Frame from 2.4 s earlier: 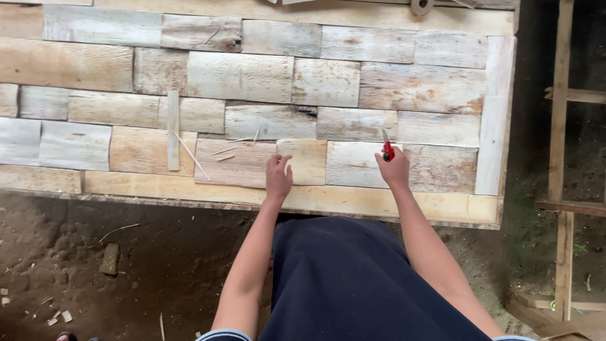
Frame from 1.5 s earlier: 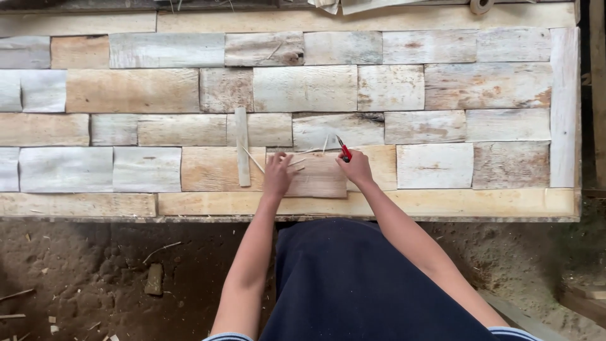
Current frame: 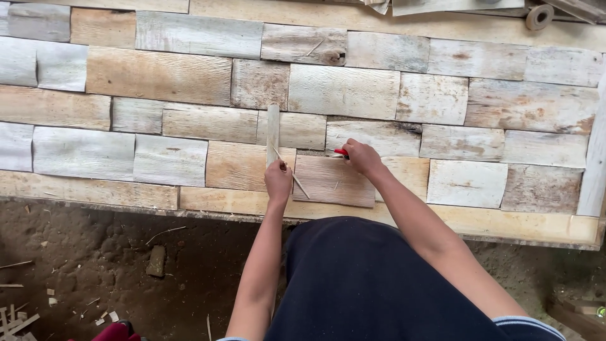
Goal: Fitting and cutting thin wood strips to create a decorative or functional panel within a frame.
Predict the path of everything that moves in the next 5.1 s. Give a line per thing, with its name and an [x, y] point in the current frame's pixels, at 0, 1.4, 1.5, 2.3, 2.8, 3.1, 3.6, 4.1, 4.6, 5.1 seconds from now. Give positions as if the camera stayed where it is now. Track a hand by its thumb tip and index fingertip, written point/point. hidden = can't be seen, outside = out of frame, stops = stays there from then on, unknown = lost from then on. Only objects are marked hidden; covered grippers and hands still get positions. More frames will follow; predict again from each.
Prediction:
red utility knife: [343, 152] [350, 138] [371, 88] [355, 79] [444, 120] [429, 148] [425, 150] [425, 150] [423, 152] [393, 181]
bunch of thin wood slivers: [329, 154] [357, 123] hidden hidden hidden hidden hidden hidden hidden hidden
left hand: [288, 170]/[286, 167] [329, 152]/[327, 143] [324, 153]/[324, 144] [317, 155]/[320, 152] [327, 150]/[329, 141] [328, 151]/[330, 141] [327, 148]/[328, 138] [328, 146]/[331, 137] [326, 149]/[328, 140] [297, 182]/[301, 176]
right hand: [345, 159]/[345, 153] [347, 114]/[345, 117] [370, 70]/[366, 76] [340, 82]/[348, 86] [427, 115]/[431, 117] [419, 149]/[420, 146] [414, 153]/[416, 150] [412, 154]/[415, 152] [411, 155]/[411, 154] [383, 185]/[381, 185]

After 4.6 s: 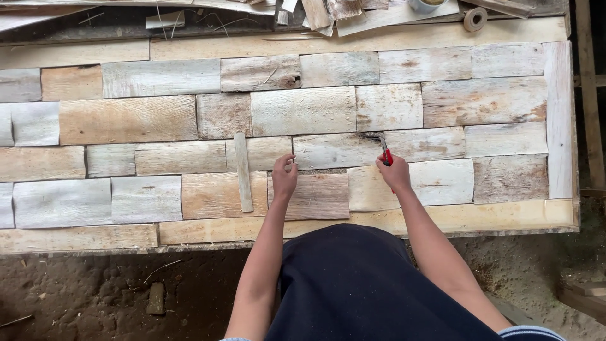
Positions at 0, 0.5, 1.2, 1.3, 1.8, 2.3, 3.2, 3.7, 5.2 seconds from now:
red utility knife: [386, 156] [361, 188] [358, 190] [357, 190] [357, 188] [356, 187] [354, 185] [354, 185] [382, 197]
left hand: [293, 165]/[295, 157] [269, 201]/[272, 195] [269, 208]/[269, 201] [269, 208]/[268, 201] [269, 207]/[269, 200] [269, 208]/[270, 200] [282, 215]/[276, 198] [282, 214]/[276, 198] [308, 210]/[306, 199]
right hand: [375, 161]/[377, 160] [352, 193]/[351, 193] [346, 194]/[347, 191] [346, 194]/[347, 191] [345, 193]/[346, 188] [345, 193]/[345, 188] [343, 192]/[344, 189] [344, 190]/[345, 187] [373, 202]/[374, 202]

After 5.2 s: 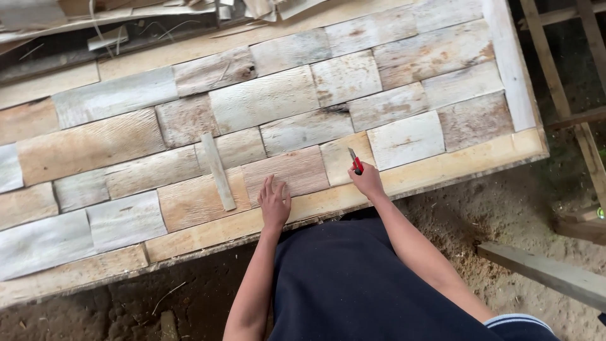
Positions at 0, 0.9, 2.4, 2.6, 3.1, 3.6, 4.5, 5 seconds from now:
red utility knife: [357, 165] [418, 113] [432, 8] [431, 10] [432, 4] [431, 7] outside outside
left hand: [289, 194]/[285, 184] [347, 180]/[343, 169] [373, 129]/[373, 117] stops
right hand: [350, 172]/[350, 172] [420, 122]/[421, 103] [437, 17]/outside [437, 19]/outside [441, 10]/outside [435, 15]/outside outside outside

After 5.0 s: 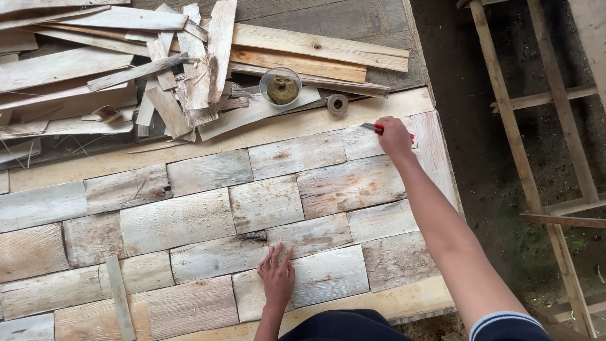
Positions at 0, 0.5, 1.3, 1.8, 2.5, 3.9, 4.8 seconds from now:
red utility knife: [382, 130] [370, 141] [390, 116] [407, 114] [381, 216] [366, 318] [438, 262]
whitish-grey veneer piece: [379, 138] [379, 138] [380, 138] [384, 137] [338, 197] [311, 301] [374, 237]
left hand: [289, 264]/[292, 250] [289, 264]/[293, 250] [289, 264]/[293, 251] [290, 265]/[293, 251] [299, 249]/[306, 238] [297, 336]/[290, 305] [339, 254]/[326, 232]
right hand: [379, 128]/[374, 130] [375, 146]/[377, 122] [385, 123]/[388, 123] [398, 129]/[401, 129] [362, 211]/[367, 206] [347, 305]/[346, 298] [417, 252]/[424, 247]

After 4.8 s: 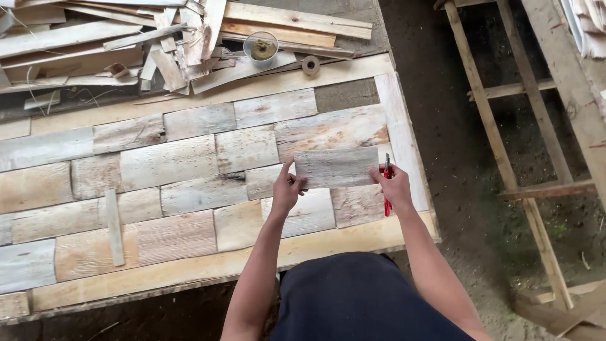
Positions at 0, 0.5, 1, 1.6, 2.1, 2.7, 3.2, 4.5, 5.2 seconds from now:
red utility knife: [387, 180] [394, 129] [392, 95] [388, 90] [387, 91] [370, 95] [368, 96] [384, 217] [405, 177]
whitish-grey veneer piece: [337, 168] [349, 127] [350, 100] stops
left hand: [304, 178]/[293, 160] [328, 145]/[310, 130] [331, 114]/[315, 98] [329, 114]/[316, 100] [327, 115]/[317, 100] [339, 106]/[340, 94] [339, 108]/[339, 96] [309, 238]/[309, 226] [291, 181]/[284, 168]
right hand: [369, 170]/[377, 169] [379, 127]/[384, 124] [379, 97]/[382, 93] [378, 95]/[380, 93] [377, 95]/[379, 93] [363, 95]/[362, 85] [362, 99]/[361, 89] [370, 214]/[373, 215] [393, 172]/[392, 173]

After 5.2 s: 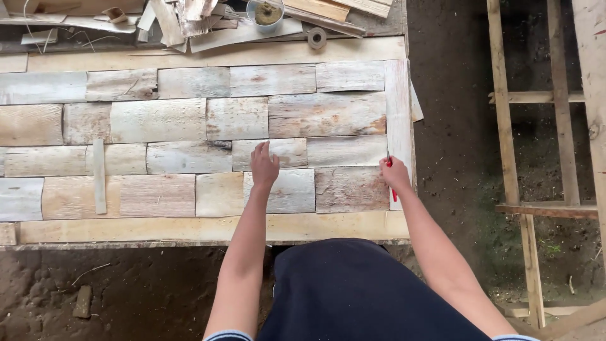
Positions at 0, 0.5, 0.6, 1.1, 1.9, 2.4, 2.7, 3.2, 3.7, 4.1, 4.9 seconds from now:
red utility knife: [390, 170] [396, 138] [397, 136] [394, 131] [374, 152] [273, 231] [207, 277] outside outside [42, 278] [47, 212]
left hand: [274, 156]/[268, 142] [287, 147]/[280, 132] [286, 145]/[279, 132] [286, 141]/[279, 129] [282, 178]/[282, 170] [283, 235]/[272, 218] [216, 280]/[211, 273] outside outside [49, 281]/[51, 276] [48, 218]/[55, 216]
right hand: [378, 163]/[378, 164] [387, 129]/[388, 128] [384, 127]/[387, 126] [381, 124]/[382, 124] [368, 143]/[371, 144] [262, 235]/[274, 225] [195, 279]/[206, 274] [140, 305]/[149, 304] [103, 210]/[106, 210] [152, 195]/[153, 198] [163, 204]/[165, 205]

